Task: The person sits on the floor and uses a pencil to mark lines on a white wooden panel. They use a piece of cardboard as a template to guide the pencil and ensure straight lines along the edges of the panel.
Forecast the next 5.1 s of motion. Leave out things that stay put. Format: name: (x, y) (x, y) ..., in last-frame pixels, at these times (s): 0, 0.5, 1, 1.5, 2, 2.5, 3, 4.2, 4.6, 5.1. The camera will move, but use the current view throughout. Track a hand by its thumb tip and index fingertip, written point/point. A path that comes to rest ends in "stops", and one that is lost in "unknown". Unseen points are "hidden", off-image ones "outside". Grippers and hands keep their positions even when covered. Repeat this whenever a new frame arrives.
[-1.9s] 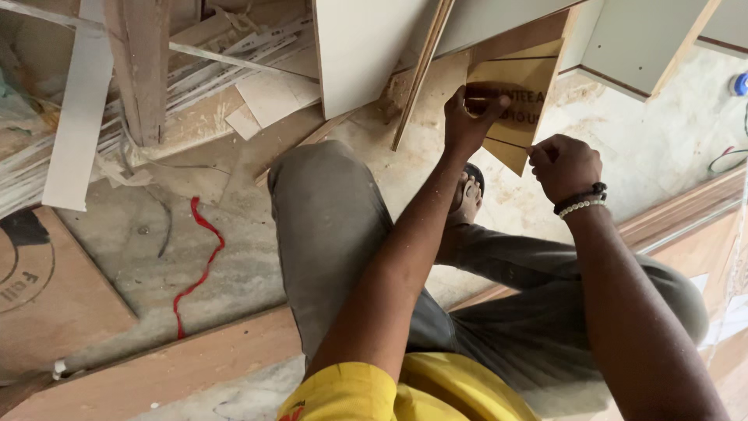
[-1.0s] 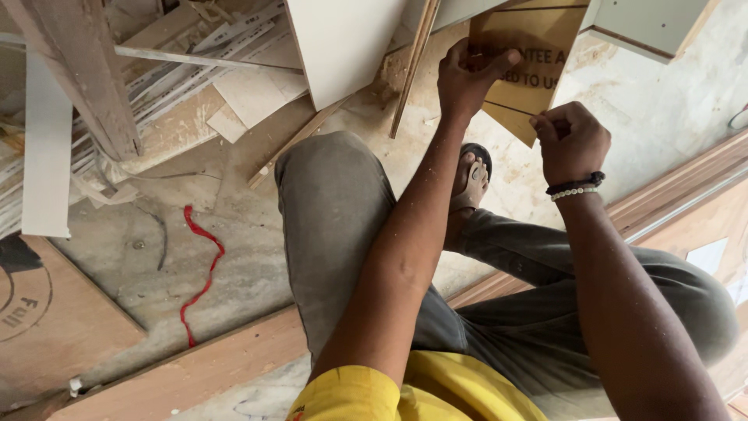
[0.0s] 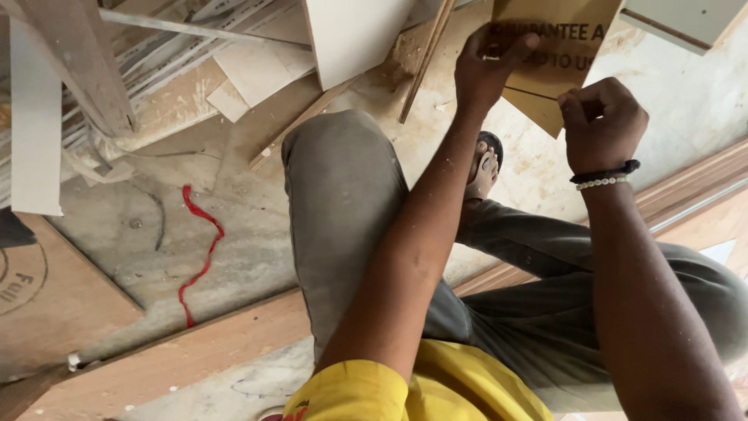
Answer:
left hand: (531, 44)/(504, 26) (525, 47)/(500, 30) (520, 48)/(498, 31) (518, 49)/(498, 32) (519, 48)/(482, 25) (561, 75)/(490, 28) (560, 71)/(516, 37) (543, 60)/(518, 47) (544, 60)/(513, 42) (526, 80)/(490, 58)
right hand: (568, 101)/(576, 109) (569, 99)/(576, 106) (571, 94)/(585, 101) (568, 94)/(586, 100) (574, 84)/(588, 97) (577, 73)/(597, 85) (613, 37)/(613, 43) (583, 97)/(590, 99) (583, 96)/(591, 101) (586, 89)/(595, 91)

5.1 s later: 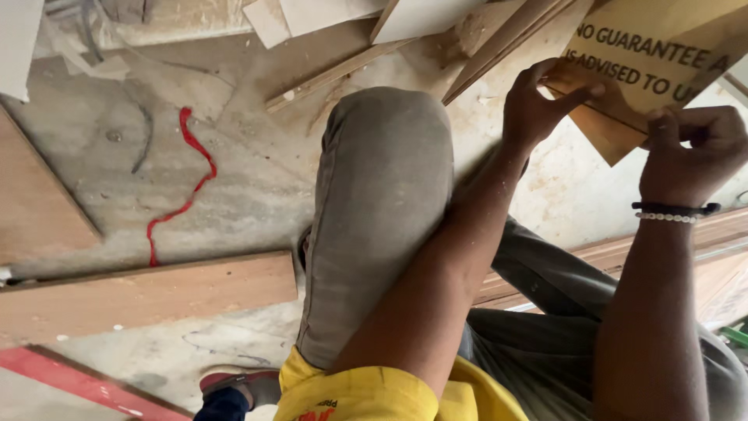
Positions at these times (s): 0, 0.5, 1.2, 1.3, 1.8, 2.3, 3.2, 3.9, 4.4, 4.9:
brown printed cardboard template: (643, 61) (637, 58) (638, 59) (640, 60) (660, 54) (642, 52) (652, 57) (658, 54) (649, 59) (649, 62)
pink-red pencil: hidden hidden hidden hidden hidden hidden outside (696, 119) (688, 124) (693, 119)
left hand: (598, 95)/(561, 60) (569, 85)/(556, 73) (573, 76)/(559, 67) (586, 70)/(562, 51) (704, 59)/(614, 4) (695, 34)/(615, 5) (743, 56)/(616, 7) (711, 31)/outside (654, 33)/(601, 25) (656, 31)/(612, 24)
right hand: (659, 122)/(671, 126) (667, 119)/(674, 122) (666, 119)/(676, 122) (664, 125)/(680, 119) (654, 121)/(666, 129) (677, 216)/(695, 192) (722, 165)/(734, 159) (666, 111)/(669, 131) stops

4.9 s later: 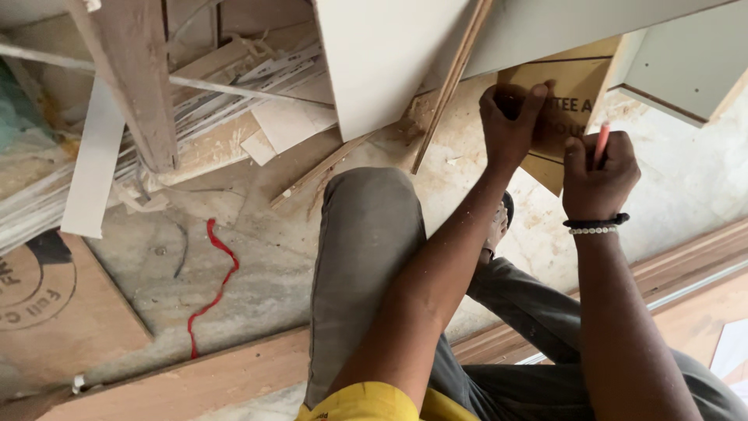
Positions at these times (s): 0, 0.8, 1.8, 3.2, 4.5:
brown printed cardboard template: (549, 110) (557, 108) (549, 103) (533, 107) (554, 96)
pink-red pencil: (601, 145) (603, 145) (613, 132) (656, 216) (591, 112)
left hand: (542, 89)/(517, 89) (547, 88)/(510, 86) (544, 85)/(506, 80) (551, 110)/(492, 66) (545, 104)/(504, 70)
right hand: (576, 143)/(586, 157) (577, 142)/(586, 152) (575, 142)/(587, 151) (621, 230)/(630, 224) (578, 115)/(598, 128)

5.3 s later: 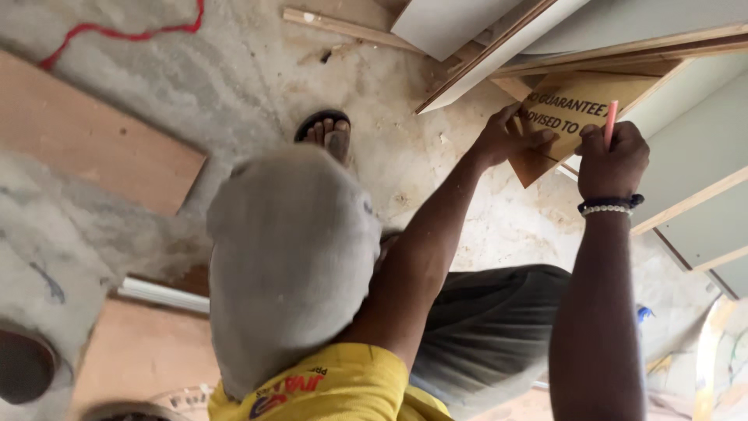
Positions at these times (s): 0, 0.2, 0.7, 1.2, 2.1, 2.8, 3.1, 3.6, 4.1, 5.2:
left hand: (548, 136)/(529, 113) (552, 143)/(537, 111) (553, 178)/(523, 101) (551, 175)/(527, 99) (553, 175)/(528, 95) (553, 175)/(528, 96) (541, 147)/(494, 107) (521, 136)/(510, 130) (511, 132)/(506, 128) (517, 121)/(516, 113)
right hand: (592, 130)/(594, 140) (592, 132)/(594, 147) (589, 128)/(592, 139) (588, 127)/(591, 135) (596, 131)/(596, 146) (601, 138)/(605, 146) stops

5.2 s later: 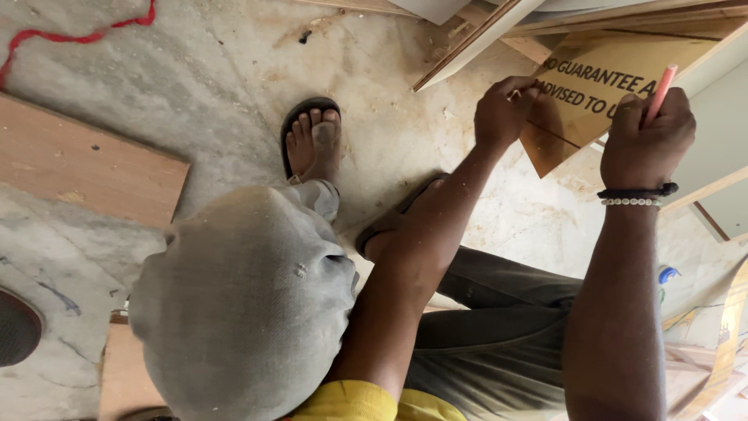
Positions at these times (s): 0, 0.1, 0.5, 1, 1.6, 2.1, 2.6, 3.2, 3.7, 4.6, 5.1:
brown printed cardboard template: (590, 87) (590, 85) (597, 89) (599, 90) (599, 88) (599, 88) (615, 88) (615, 64) hidden hidden hidden
pink-red pencil: (659, 96) (659, 94) (659, 95) (659, 94) (662, 94) (664, 95) (670, 90) outside outside outside (743, 34)
left hand: (533, 91)/(532, 81) (542, 89)/(538, 76) (571, 73)/(563, 37) (573, 73)/(561, 39) (604, 110)/(571, 39) (605, 108)/(572, 37) (613, 99)/(618, 37) (624, 69)/(606, 20) (667, 62)/(613, 29) (664, 59)/(611, 24) (651, 52)/(597, 28)
right hand: (641, 116)/(637, 119) (642, 115)/(637, 120) (639, 115)/(636, 119) (640, 114)/(635, 118) (640, 116)/(637, 125) (624, 106)/(631, 127) (631, 108)/(635, 120) outside outside outside outside/(741, 58)

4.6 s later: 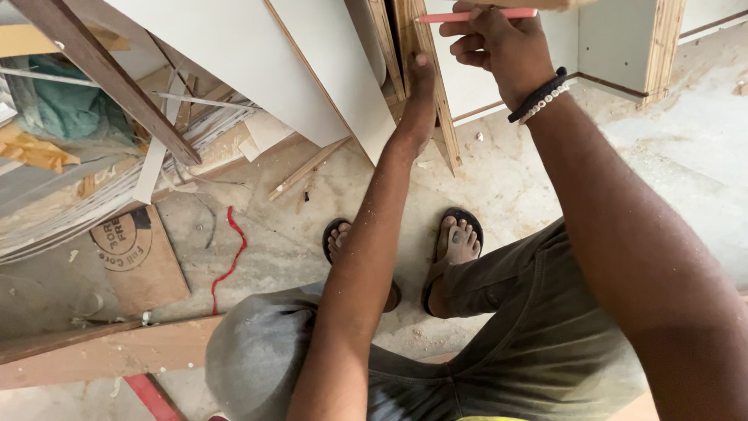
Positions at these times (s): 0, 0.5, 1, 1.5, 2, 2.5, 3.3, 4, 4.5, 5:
pink-red pencil: (477, 16) (431, 15) (484, 27) (480, 20) (480, 37) (480, 34) (480, 41) (488, 58) (488, 77) (488, 82)
left hand: (419, 63)/(416, 53) (415, 63)/(416, 59) (412, 66)/(424, 61) (412, 66)/(428, 65) (415, 70)/(405, 58) (412, 67)/(413, 62) (410, 68)/(413, 61) (415, 70)/(413, 59) (416, 66)/(412, 50) (417, 65)/(429, 49)
right hand: (481, 11)/(462, 10) (479, 13)/(463, 12) (485, 21)/(466, 27) (480, 19)/(461, 20) (490, 25)/(471, 34) (489, 24)/(471, 34) (489, 35)/(471, 43) (492, 55)/(473, 61) (490, 70)/(471, 85) (487, 79)/(469, 90)

